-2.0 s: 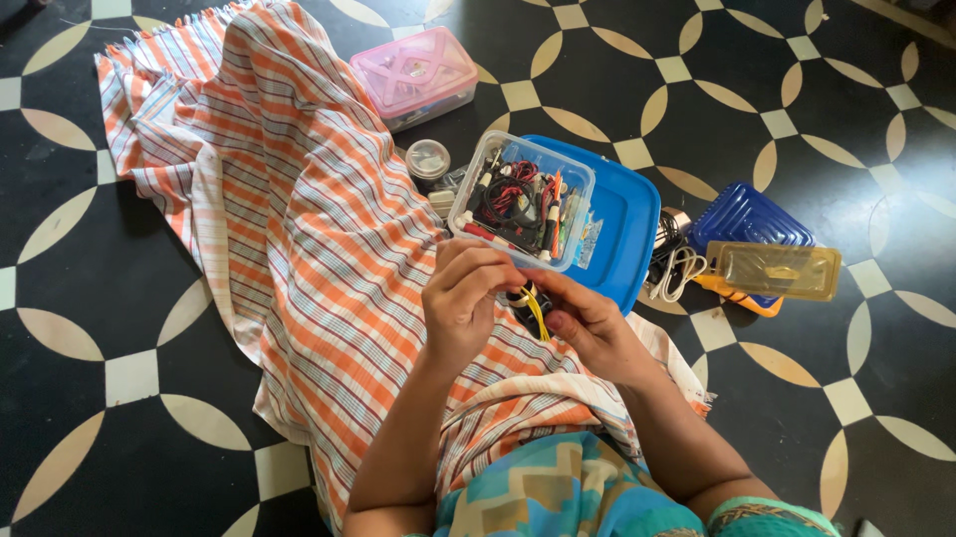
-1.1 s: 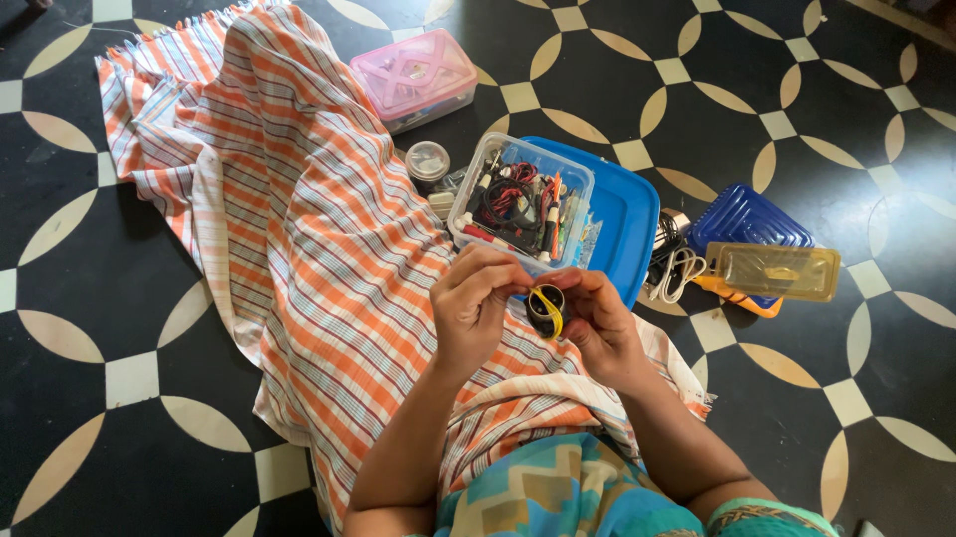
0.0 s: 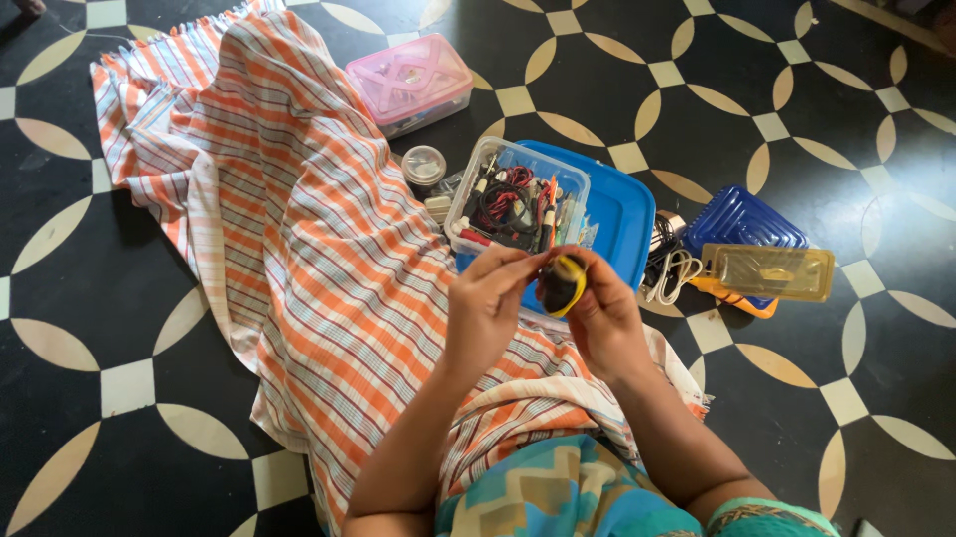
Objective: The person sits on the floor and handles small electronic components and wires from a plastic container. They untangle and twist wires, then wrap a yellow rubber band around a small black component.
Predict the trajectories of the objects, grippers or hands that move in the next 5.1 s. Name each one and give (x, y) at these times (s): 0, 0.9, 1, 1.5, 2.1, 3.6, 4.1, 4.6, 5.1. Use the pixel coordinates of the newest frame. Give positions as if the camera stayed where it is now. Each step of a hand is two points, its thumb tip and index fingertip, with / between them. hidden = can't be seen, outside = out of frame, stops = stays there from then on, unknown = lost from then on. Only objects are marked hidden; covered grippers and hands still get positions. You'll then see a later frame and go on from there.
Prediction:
black bulb holder with yellow wires: (560, 283) (600, 260) (605, 263) (593, 265) (568, 285) (553, 285) (550, 289) (522, 267) (538, 282)
left hand: (523, 275)/(541, 253) (553, 292)/(562, 262) (538, 283)/(544, 259) (559, 292)/(564, 267) (554, 287)/(581, 268) (562, 305)/(525, 233) (559, 307)/(521, 231) (535, 272)/(490, 210) (515, 260)/(486, 211)
right hand: (581, 290)/(560, 252) (612, 275)/(594, 230) (612, 283)/(598, 233) (606, 287)/(583, 242) (581, 294)/(564, 274) (566, 300)/(565, 270) (549, 312)/(550, 293) (540, 312)/(561, 245) (540, 304)/(558, 263)

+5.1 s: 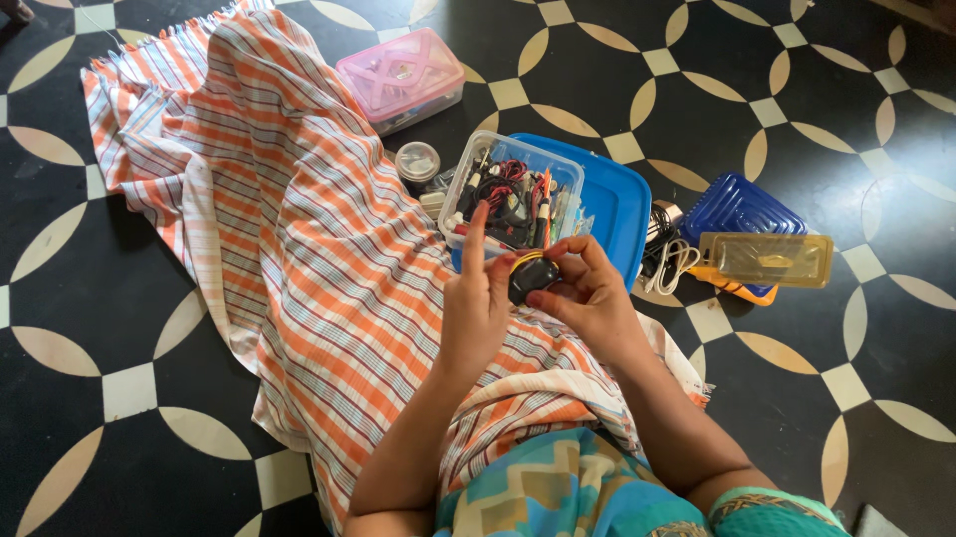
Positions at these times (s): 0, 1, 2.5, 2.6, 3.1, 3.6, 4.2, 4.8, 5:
black bulb holder with yellow wires: (532, 276) (570, 246) (555, 256) (551, 259) (537, 268) (534, 263) (517, 264) stops
left hand: (508, 254)/(477, 205) (556, 288)/(545, 227) (573, 285)/(544, 220) (571, 287)/(546, 225) (558, 285)/(548, 241) (552, 278)/(535, 233) (515, 262)/(504, 227) (510, 263)/(486, 232) (522, 268)/(489, 242)
right hand: (535, 298)/(552, 256) (593, 246)/(583, 225) (572, 261)/(576, 232) (578, 260)/(577, 240) (573, 270)/(564, 255) (565, 270)/(565, 261) (548, 282)/(553, 275) stops

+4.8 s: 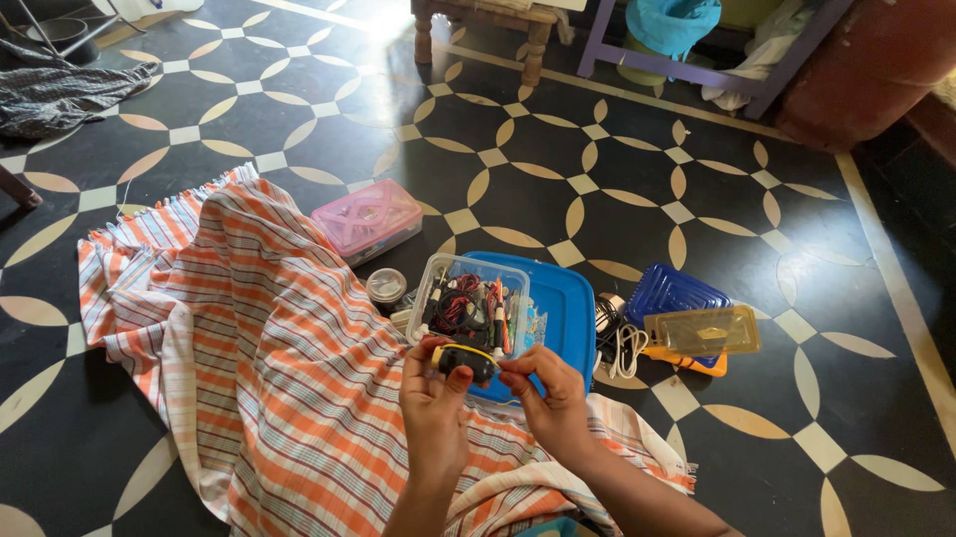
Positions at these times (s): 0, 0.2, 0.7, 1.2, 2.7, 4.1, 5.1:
black bulb holder with yellow wires: (466, 364) (468, 365) (489, 373) (476, 394) (476, 391) (481, 372) (455, 374)
left hand: (465, 367)/(443, 343) (477, 371)/(447, 351) (507, 392)/(490, 339) (475, 410)/(482, 372) (481, 404)/(480, 368) (478, 384)/(461, 340) (452, 385)/(438, 361)
right hand: (503, 376)/(505, 370) (501, 377)/(504, 368) (516, 378)/(517, 372) (494, 399)/(497, 392) (504, 389)/(504, 379) (515, 363)/(514, 362) (496, 370)/(497, 361)

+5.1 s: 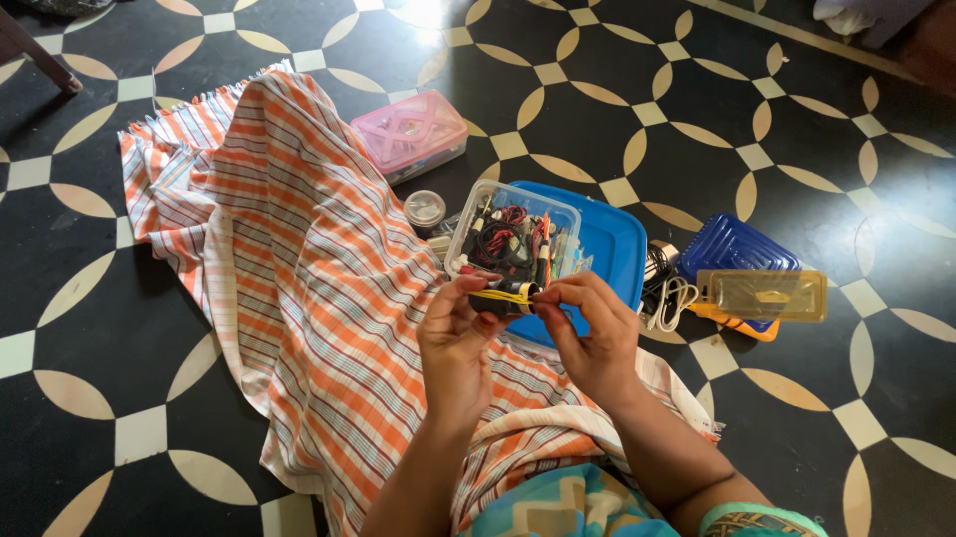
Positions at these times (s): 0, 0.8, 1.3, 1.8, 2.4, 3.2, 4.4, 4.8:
black bulb holder with yellow wires: (500, 301) (507, 308) (532, 308) (517, 318) (502, 318) (538, 293) (485, 348) (546, 307)
left hand: (495, 312)/(482, 286) (496, 303)/(492, 293) (543, 330)/(527, 280) (530, 329)/(533, 299) (467, 299)/(501, 282) (522, 308)/(527, 273) (460, 295)/(439, 257) (404, 278)/(327, 256)
right hand: (545, 302)/(548, 292) (533, 311)/(530, 303) (554, 297)/(554, 294) (549, 308)/(554, 304) (529, 325)/(540, 313) (610, 277)/(605, 274) (498, 365)/(489, 354) (551, 272)/(542, 272)

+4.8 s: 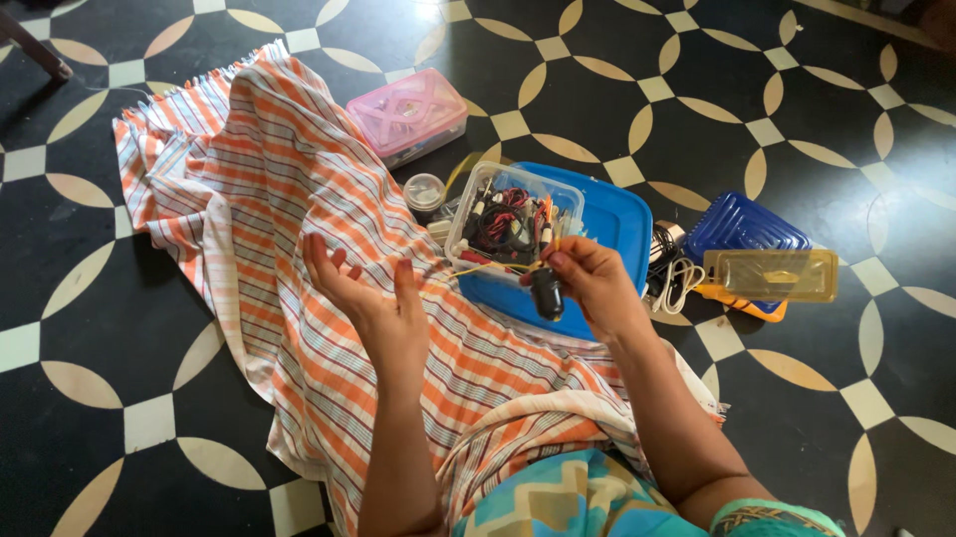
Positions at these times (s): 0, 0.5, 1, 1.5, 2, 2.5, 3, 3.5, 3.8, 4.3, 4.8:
black bulb holder with yellow wires: (547, 292) (554, 301) (557, 288) (537, 323) (528, 329) (536, 292) (534, 285) (534, 278) (538, 284) (536, 278) (524, 246)
left hand: (399, 264)/(318, 242) (543, 291)/(535, 266) (557, 293)/(549, 257) (535, 283)/(536, 267) (535, 277)/(531, 259) (527, 285)/(530, 261) (519, 274)/(515, 276) (525, 277)/(538, 269) (529, 283)/(540, 279) (521, 276)/(524, 273) (498, 268)/(510, 261)
right hand: (552, 256)/(542, 256) (565, 261)/(562, 259) (572, 257)/(574, 248) (546, 278)/(534, 270) (530, 290)/(519, 290) (544, 277)/(542, 274) (548, 271)/(548, 264) (539, 285)/(539, 274) (546, 286)/(541, 279) (551, 271)/(552, 263) (553, 272)/(551, 263)

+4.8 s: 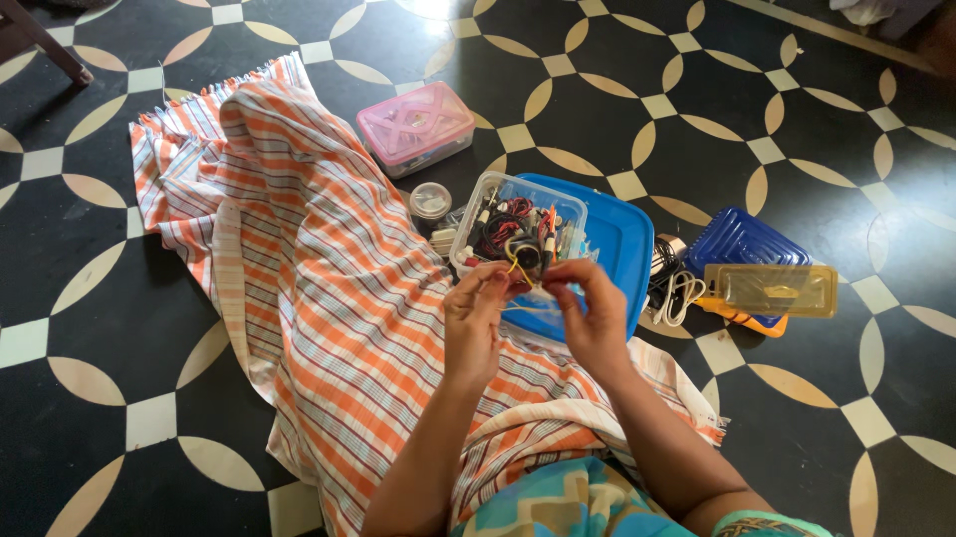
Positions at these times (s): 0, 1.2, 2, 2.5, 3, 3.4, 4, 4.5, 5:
black bulb holder with yellow wires: (524, 257) (497, 270) (505, 280) (511, 274) (480, 264) (529, 274) (516, 260) (531, 262) (523, 260)
left hand: (499, 278)/(510, 271) (507, 282)/(483, 246) (526, 293)/(486, 261) (530, 293)/(498, 251) (502, 273)/(469, 241) (510, 291)/(531, 250) (499, 275)/(479, 259) (528, 291)/(531, 281) (523, 291)/(526, 280)
right hand: (553, 283)/(551, 274) (527, 301)/(529, 298) (564, 294)/(553, 286) (526, 299)/(542, 267) (539, 303)/(534, 301) (539, 291)/(544, 276) (548, 282)/(538, 278) (545, 300)/(536, 288) (558, 294)/(552, 287)

